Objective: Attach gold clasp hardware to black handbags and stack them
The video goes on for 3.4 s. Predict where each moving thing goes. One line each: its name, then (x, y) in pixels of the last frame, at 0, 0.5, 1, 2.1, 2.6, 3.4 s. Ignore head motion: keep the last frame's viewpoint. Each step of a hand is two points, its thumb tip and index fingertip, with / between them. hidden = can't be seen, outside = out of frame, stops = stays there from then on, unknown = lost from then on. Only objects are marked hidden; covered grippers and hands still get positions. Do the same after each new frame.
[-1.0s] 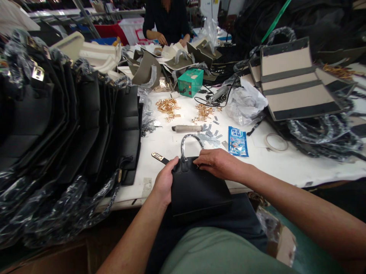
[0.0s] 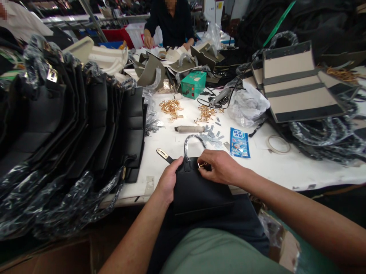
black handbag: (201, 189) (201, 189) (201, 190) (202, 206) (205, 240) (205, 233)
left hand: (184, 161)/(193, 162) (184, 161)/(191, 161) (185, 162)/(190, 160) (191, 212)/(193, 200) (193, 237)/(201, 225) (189, 236)/(203, 221)
right hand: (203, 168)/(200, 167) (199, 171)/(198, 170) (199, 171)/(198, 171) (215, 200)/(220, 186) (218, 222)/(217, 221) (208, 214)/(209, 217)

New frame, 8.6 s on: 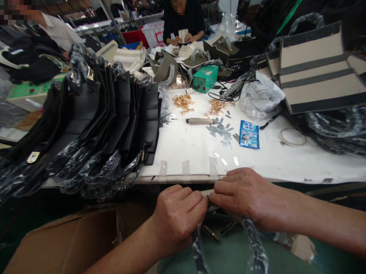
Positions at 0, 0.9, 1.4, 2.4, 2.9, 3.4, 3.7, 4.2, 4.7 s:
black handbag: (213, 212) (215, 213) (211, 198) (208, 172) (200, 164) (200, 159) (198, 160) stops
left hand: (204, 209)/(207, 207) (204, 212)/(208, 205) (205, 194)/(206, 197) (188, 165)/(186, 142) (176, 143)/(178, 141) (173, 144)/(177, 145) (173, 146)/(175, 146) stops
right hand: (218, 203)/(223, 208) (224, 205)/(225, 209) (220, 192)/(224, 195) (208, 151)/(211, 153) (208, 137)/(210, 130) (193, 114)/(192, 114) (177, 114)/(180, 113) (178, 116)/(180, 114) (173, 118)/(176, 117)

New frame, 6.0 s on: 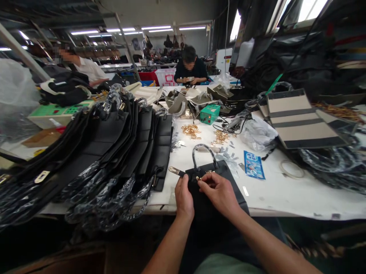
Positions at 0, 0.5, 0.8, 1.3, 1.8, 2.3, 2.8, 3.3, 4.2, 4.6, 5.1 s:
black handbag: (214, 202) (210, 206) (206, 205) (207, 204) (207, 204) (208, 203) (209, 202) (212, 201) (220, 195) (221, 197) (207, 190)
gold strap clasp piece: (198, 179) (199, 183) (197, 180) (196, 181) (197, 182) (197, 181) (197, 180) (197, 179) (197, 179) (196, 182) (181, 189)
left hand: (186, 175)/(192, 179) (186, 177)/(192, 179) (186, 177)/(192, 178) (187, 178)/(192, 184) (187, 179)/(192, 186) (188, 178)/(194, 186) (189, 179)/(194, 185) (189, 177)/(194, 180) (203, 184)/(196, 175) (188, 163)/(197, 166) (191, 159)/(191, 146)
right hand: (200, 182)/(201, 184) (201, 187)/(201, 185) (198, 184)/(199, 184) (196, 184)/(198, 185) (197, 184)/(199, 185) (197, 185)/(196, 181) (197, 183)/(196, 177) (200, 188)/(197, 174) (237, 165)/(230, 165) (230, 166)/(225, 169) (206, 157)/(208, 162)

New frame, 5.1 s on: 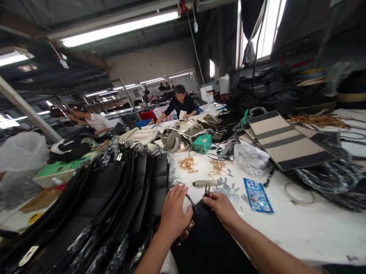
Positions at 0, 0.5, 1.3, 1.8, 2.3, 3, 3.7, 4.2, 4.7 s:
black handbag: (210, 244) (191, 241) (192, 220) (207, 261) (211, 268) (210, 268) (209, 270) stops
gold strap clasp piece: (180, 247) (167, 257) (174, 259) (177, 260) (178, 265) stops
gold strap clasp piece: hidden hidden hidden (206, 209) (204, 217) (204, 219) (201, 221) stops
left hand: (188, 204)/(186, 187) (198, 216)/(193, 218) (202, 229)/(197, 224) (205, 221)/(199, 221) (205, 217)/(201, 218) (204, 218)/(202, 217) (204, 220)/(201, 218) (195, 217)/(201, 210) (196, 219)/(200, 210)
right hand: (203, 198)/(206, 203) (191, 204)/(194, 208) unknown

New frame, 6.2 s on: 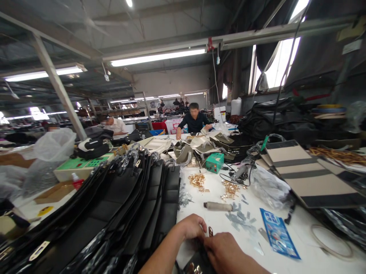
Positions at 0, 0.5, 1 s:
black handbag: (197, 263) (198, 271) outside
left hand: (204, 245)/(206, 235) (206, 245)/(207, 236) (222, 254)/(219, 241)
right hand: (212, 253)/(209, 256) (215, 256)/(205, 248) (226, 257)/(225, 223)

